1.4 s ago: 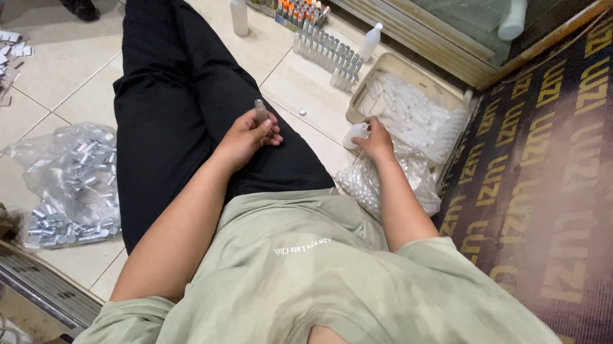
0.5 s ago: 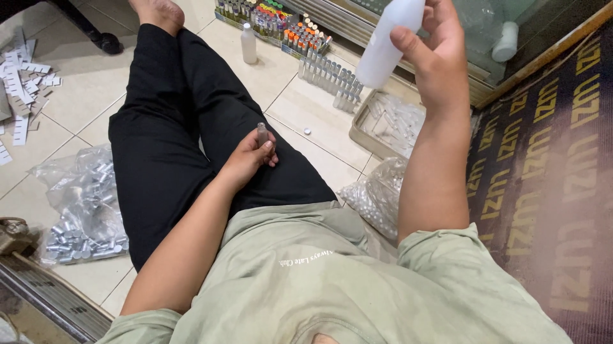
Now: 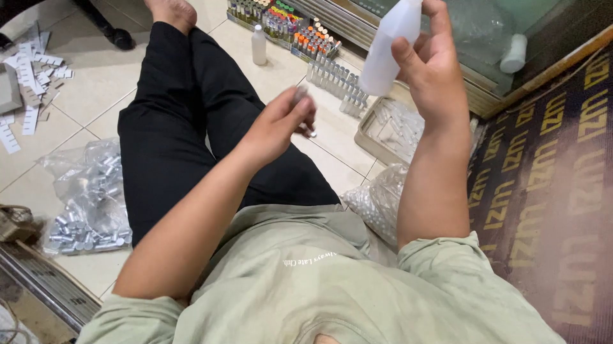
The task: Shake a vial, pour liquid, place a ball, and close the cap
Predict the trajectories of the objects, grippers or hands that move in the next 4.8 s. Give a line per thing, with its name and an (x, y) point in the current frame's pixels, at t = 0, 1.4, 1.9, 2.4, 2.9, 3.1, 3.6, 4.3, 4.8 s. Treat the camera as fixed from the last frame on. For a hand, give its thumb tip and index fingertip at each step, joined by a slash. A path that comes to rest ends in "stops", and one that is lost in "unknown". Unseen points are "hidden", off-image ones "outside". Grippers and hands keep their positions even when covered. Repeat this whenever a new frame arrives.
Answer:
small clear glass vial: (299, 97) (316, 120) (313, 126) (315, 126) stops
translucent white plastic bottle: (389, 48) (359, 91) (361, 88) (363, 86) (364, 86) (366, 85) (365, 84) (366, 83) (367, 79)
left hand: (307, 99)/(308, 113) (311, 104)/(326, 129) (305, 100)/(326, 132) (306, 100)/(328, 133) (308, 101)/(328, 135) stops
right hand: (398, 42)/(409, 9) (348, 100)/(347, 76) (352, 98)/(345, 77) (359, 95)/(344, 77) (365, 94)/(345, 80) (370, 95)/(345, 82) (379, 98)/(344, 83) (369, 88)/(342, 84) (384, 94)/(342, 82)

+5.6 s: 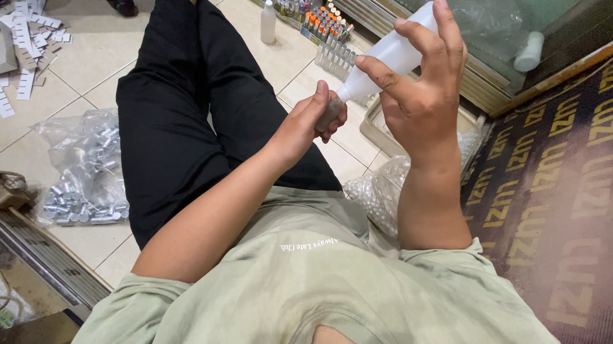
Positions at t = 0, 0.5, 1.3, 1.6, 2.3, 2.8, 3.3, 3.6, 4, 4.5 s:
small clear glass vial: (329, 113) (329, 112) (324, 110) (326, 108) (329, 105) (318, 100) (303, 102) (284, 86) (273, 65) (268, 76)
translucent white plastic bottle: (390, 56) (386, 50) (366, 43) (368, 43) (375, 40) (364, 97) (327, 111) (311, 93) (297, 72) (290, 82)
left hand: (323, 81)/(343, 122) (321, 79)/(342, 120) (318, 76)/(337, 120) (319, 74)/(336, 117) (322, 69)/(341, 114) (324, 83)/(328, 110) (334, 123)/(309, 104) (321, 106)/(291, 88) (302, 86)/(279, 68) (297, 95)/(276, 80)
right hand: (386, 57)/(357, 59) (376, 50)/(352, 58) (342, 59)/(335, 64) (338, 58)/(337, 62) (350, 50)/(345, 56) (348, 118)/(356, 72) (321, 133)/(334, 93) (335, 92)/(334, 87) (313, 121)/(314, 113) (327, 63)/(330, 62)

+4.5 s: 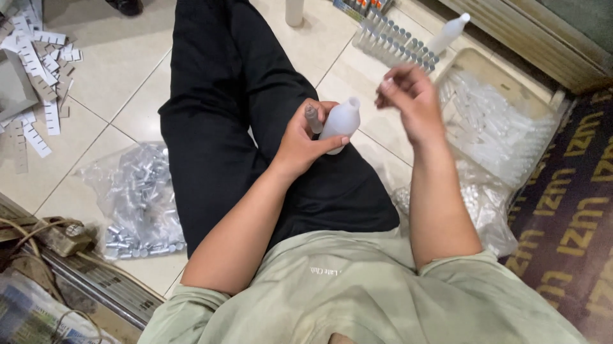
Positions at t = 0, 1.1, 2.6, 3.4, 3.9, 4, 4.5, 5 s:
small clear glass vial: (313, 119) (374, 189) (364, 198) (362, 195) (361, 203) (354, 201) (325, 155) (294, 103)
translucent white plastic bottle: (340, 125) (388, 198) (380, 206) (378, 198) (372, 209) (367, 207) (408, 137) (439, 3)
small white bottle cap: (387, 85) (445, 212) (431, 209) (431, 196) (428, 208) (417, 200) (468, 113) outside
left hand: (349, 141)/(323, 123) (397, 215)/(378, 191) (389, 221)/(368, 203) (394, 214)/(371, 198) (386, 240)/(369, 208) (384, 233)/(364, 204) (351, 168)/(333, 159) (316, 103)/(303, 110)
right hand: (382, 86)/(385, 80) (449, 223)/(435, 225) (415, 218)/(440, 213) (427, 199)/(427, 193) (410, 209)/(436, 219) (404, 199)/(436, 217) (454, 109)/(464, 120) outside

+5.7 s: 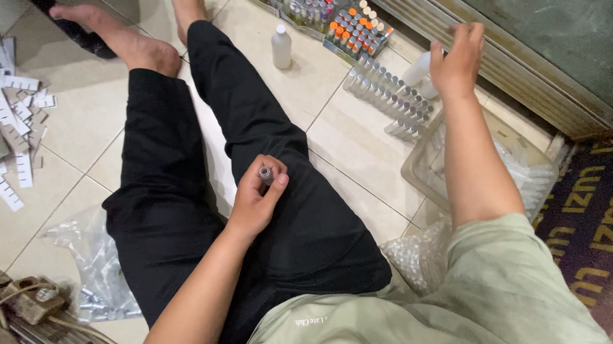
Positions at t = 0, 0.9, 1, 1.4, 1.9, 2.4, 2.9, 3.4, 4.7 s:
small clear glass vial: (264, 177) (229, 178) (234, 180) (275, 189) (301, 196) (324, 171) (336, 139) (334, 147) (334, 147)
translucent white plastic bottle: (282, 49) (315, 104) (335, 128) (375, 174) (381, 188) (378, 187) (376, 186) (376, 186) (363, 242)
small white bottle cap: (281, 30) (322, 93) (342, 119) (390, 172) (391, 175) (393, 178) (393, 178) hidden hidden
left hand: (286, 174)/(275, 182) (239, 177)/(242, 179) (243, 178)/(248, 182) (285, 185)/(290, 184) (311, 198)/(314, 180) (312, 189)/(306, 159) (256, 171)/(252, 167) (261, 173)/(254, 170) outside/(394, 331)
right hand: (431, 42)/(442, 35) (319, 99)/(323, 87) (339, 124)/(342, 113) (385, 178)/(387, 166) (377, 186)/(379, 163) (321, 176)/(327, 161) (331, 144)/(336, 136) (370, 150)/(374, 136) outside

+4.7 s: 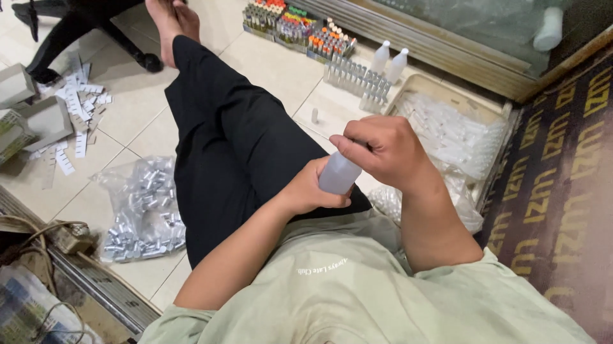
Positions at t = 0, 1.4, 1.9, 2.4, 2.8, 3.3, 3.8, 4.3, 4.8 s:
small clear glass vial: (315, 116) (315, 116) (315, 116) (315, 116) (315, 116) (316, 119) (319, 103) (334, 146) (312, 144)
translucent white plastic bottle: (339, 171) (329, 177) (318, 166) (312, 155) (302, 150) (278, 153) (297, 147) (336, 178) (326, 166)
small white bottle cap: hidden (348, 153) (377, 151) (375, 159) (373, 166) stops
left hand: (349, 207)/(351, 183) (340, 212)/(343, 194) (338, 189)/(333, 164) (330, 170)/(317, 150) (322, 157)/(307, 135) (288, 142)/(278, 119) (302, 152)/(295, 131) (343, 205)/(348, 172) (335, 197)/(336, 165)
right hand: (334, 135)/(352, 151) (352, 149)/(346, 142) (372, 153)/(376, 153) (356, 139)/(358, 138) (329, 113)/(328, 111) (313, 121)/(313, 117) (316, 99)/(319, 93) (330, 147)/(323, 136) (340, 130)/(310, 122)

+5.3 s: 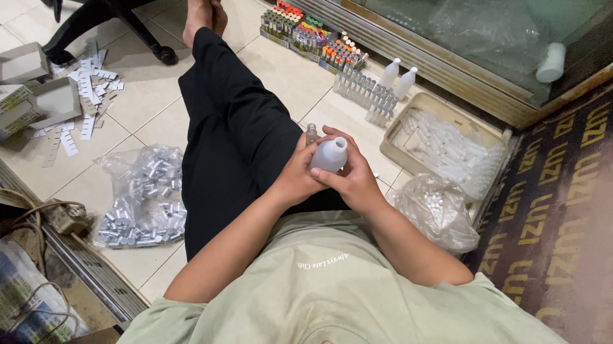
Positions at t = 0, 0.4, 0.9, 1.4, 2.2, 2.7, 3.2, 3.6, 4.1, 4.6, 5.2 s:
small clear glass vial: (311, 135) (307, 137) (310, 146) (311, 151) stops
translucent white plastic bottle: (329, 157) (338, 156) (360, 137) (344, 147) (344, 144) (344, 146) (350, 144) (349, 144) (346, 144) stops
left hand: (343, 182)/(338, 149) (342, 182)/(336, 144) (328, 159)/(318, 124) (327, 146)/(323, 162) (325, 146)/(322, 164) (326, 146)/(322, 163) (327, 149)/(331, 151) (327, 151)/(325, 149) (328, 149)/(327, 152) (324, 146)/(324, 157) (325, 147)/(323, 159)
right hand: (314, 171)/(321, 142) (325, 169)/(333, 142) (345, 153)/(358, 123) (331, 162)/(336, 123) (332, 158)/(337, 121) (334, 159)/(338, 123) (335, 157)/(343, 120) (333, 158)/(343, 120) (333, 158)/(341, 122) (336, 157)/(339, 122) (342, 155)/(339, 121)

